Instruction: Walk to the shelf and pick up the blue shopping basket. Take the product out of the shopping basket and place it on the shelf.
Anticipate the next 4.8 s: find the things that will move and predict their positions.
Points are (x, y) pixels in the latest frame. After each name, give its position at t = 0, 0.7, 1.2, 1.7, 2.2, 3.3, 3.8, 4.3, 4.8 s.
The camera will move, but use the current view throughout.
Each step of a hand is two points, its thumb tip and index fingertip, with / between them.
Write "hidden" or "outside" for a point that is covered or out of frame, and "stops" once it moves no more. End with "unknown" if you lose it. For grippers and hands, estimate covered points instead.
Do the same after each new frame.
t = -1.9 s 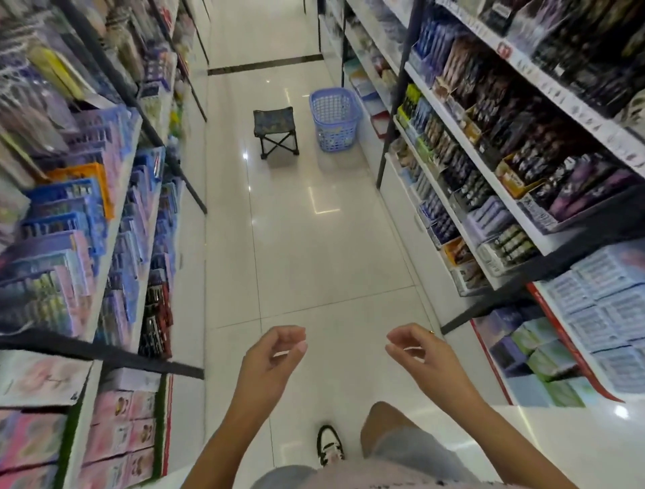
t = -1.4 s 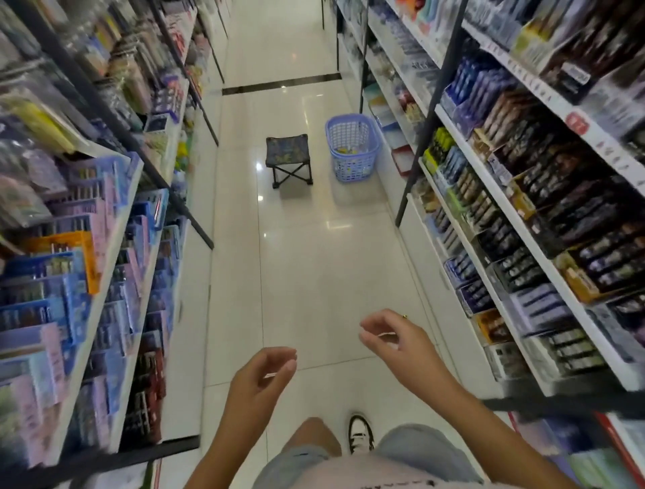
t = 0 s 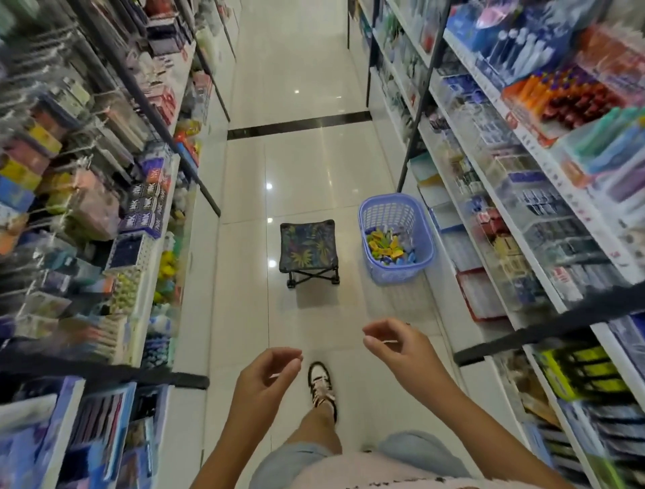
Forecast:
left hand: (296, 363)/(302, 357) (336, 158)/(339, 156) (397, 99)/(398, 102) (406, 179)/(401, 183) (391, 232)/(394, 229) (392, 234)/(394, 237) (387, 232)/(395, 229) (385, 231)/(388, 234) (383, 247)/(378, 249)
right hand: (364, 341)/(365, 336) (380, 167)/(381, 164) (419, 145)/(419, 146) (412, 213)/(415, 213) (404, 245)/(414, 249) (401, 236)/(405, 238) (396, 231)/(402, 230) (381, 236)/(383, 243) (384, 254)/(387, 259)

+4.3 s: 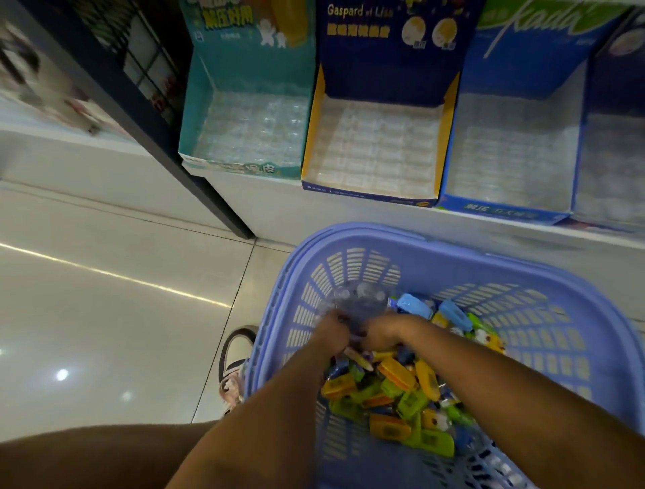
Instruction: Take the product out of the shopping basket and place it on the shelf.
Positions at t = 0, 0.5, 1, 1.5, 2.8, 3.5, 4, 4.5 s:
light blue eraser: hidden hidden hidden hidden hidden hidden (431, 361) (375, 321)
left hand: (344, 326)/(347, 316) (405, 369)/(396, 378) (335, 364)/(327, 348) (351, 318)/(337, 303) (364, 331)/(341, 325) (386, 358)/(367, 350) (431, 353)/(440, 351) (384, 332)/(378, 318)
right hand: (351, 342)/(360, 336) (441, 388)/(440, 373) (356, 354)/(349, 341) (385, 348)/(376, 345) (383, 325)/(388, 323) (433, 396)/(420, 340) (413, 320)/(399, 310) (447, 312)/(446, 296)

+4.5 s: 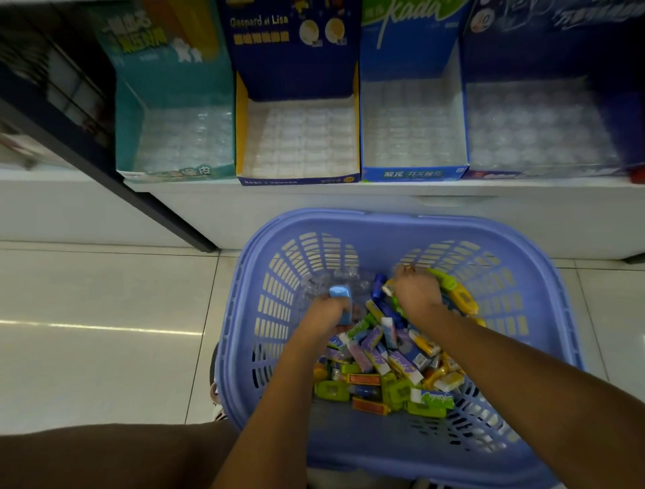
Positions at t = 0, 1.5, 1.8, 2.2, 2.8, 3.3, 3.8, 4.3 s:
light blue eraser: (341, 301) (173, 143) (201, 166) (193, 165) (187, 165) (186, 166) (170, 139) (216, 91)
light blue eraser: hidden (214, 77) (213, 86) (217, 87) (208, 86) (224, 95) (216, 82) (216, 82)
left hand: (349, 309)/(344, 299) (172, 130)/(169, 156) (197, 161)/(194, 174) (191, 159)/(189, 178) (188, 158)/(177, 180) (188, 158)/(178, 182) (171, 132)/(182, 141) (221, 162)/(200, 131)
right hand: (406, 282)/(403, 268) (216, 74)/(219, 43) (222, 80)/(215, 66) (218, 72)/(222, 65) (211, 73)/(218, 66) (218, 76)/(232, 76) (167, 89)/(154, 61) (215, 68)/(204, 51)

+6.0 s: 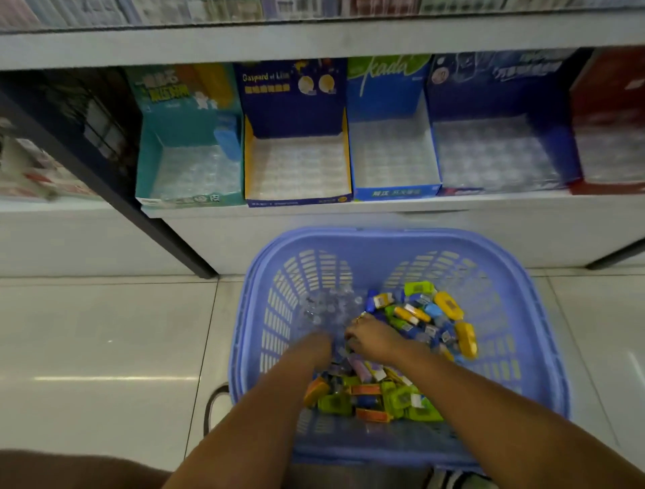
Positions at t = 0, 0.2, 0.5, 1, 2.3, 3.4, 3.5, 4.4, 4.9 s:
blue Kada eraser: hidden hidden hidden (409, 233) (369, 100) (359, 123) (359, 123) hidden hidden
green Kada eraser: hidden hidden hidden (350, 242) (367, 168) (360, 108) (358, 112) stops
left hand: (330, 358)/(330, 346) (328, 354)/(324, 349) (329, 356)/(321, 350) (349, 247)/(348, 256) (364, 169)/(372, 166) (394, 211)/(390, 166) (395, 210)/(390, 166) (371, 368)/(374, 362) (406, 327)/(400, 321)
right hand: (351, 341)/(351, 341) (355, 347)/(354, 333) (364, 341)/(364, 333) (420, 238)/(408, 228) (361, 105)/(365, 97) (362, 110)/(362, 103) (362, 115)/(361, 106) (403, 325)/(412, 318) (408, 334)/(412, 325)

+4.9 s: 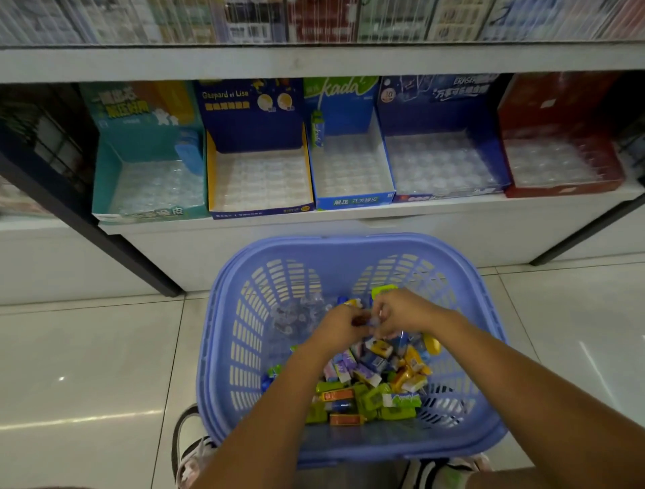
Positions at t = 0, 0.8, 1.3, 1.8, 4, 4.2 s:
dark blue eraser with clear cap: hidden (377, 311) (292, 142) stops
dark blue eraser with clear cap: (365, 321) (313, 251) (272, 205) (260, 194) (270, 145) (270, 145)
clear plastic-cased eraser: hidden hidden hidden hidden (317, 312) (329, 286)
left hand: (373, 328)/(368, 324) (313, 229)/(314, 250) (265, 196)/(267, 195) (249, 185)/(253, 179) unknown
right hand: (376, 335)/(378, 326) (378, 316)/(383, 317) (293, 134)/(288, 121) (281, 139)/(280, 126) (312, 315)/(323, 308) (323, 280)/(327, 290)

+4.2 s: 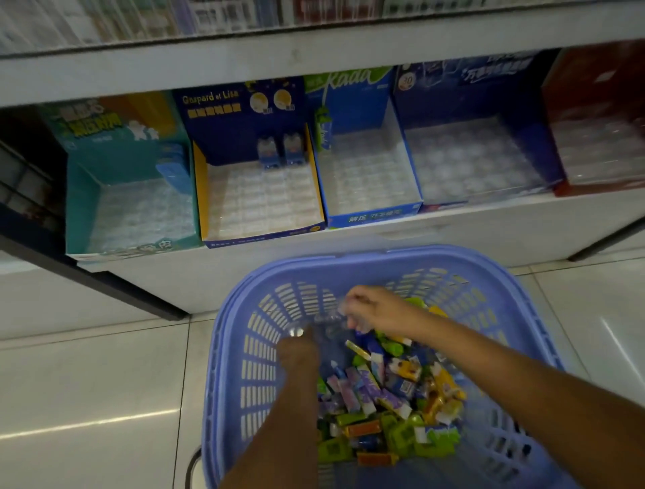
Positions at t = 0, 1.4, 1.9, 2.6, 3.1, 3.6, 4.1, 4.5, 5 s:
clear plastic-cased eraser: (348, 311) (595, 101) (584, 109) stops
clear plastic-cased eraser: (296, 332) hidden hidden hidden (565, 113) (565, 113) (565, 113) (565, 113) hidden
clear plastic-cased eraser: hidden hidden hidden hidden hidden hidden (357, 316) (593, 155) outside
clear plastic-cased eraser: hidden hidden hidden hidden hidden hidden hidden (526, 196) (580, 104)
right hand: (340, 305)/(345, 314) (604, 106)/(592, 84) (588, 106)/(579, 98) (555, 147)/(554, 146) (350, 331)/(345, 327) (347, 331)/(347, 317) (364, 315)/(351, 302) (602, 169)/(591, 140) outside/(641, 90)

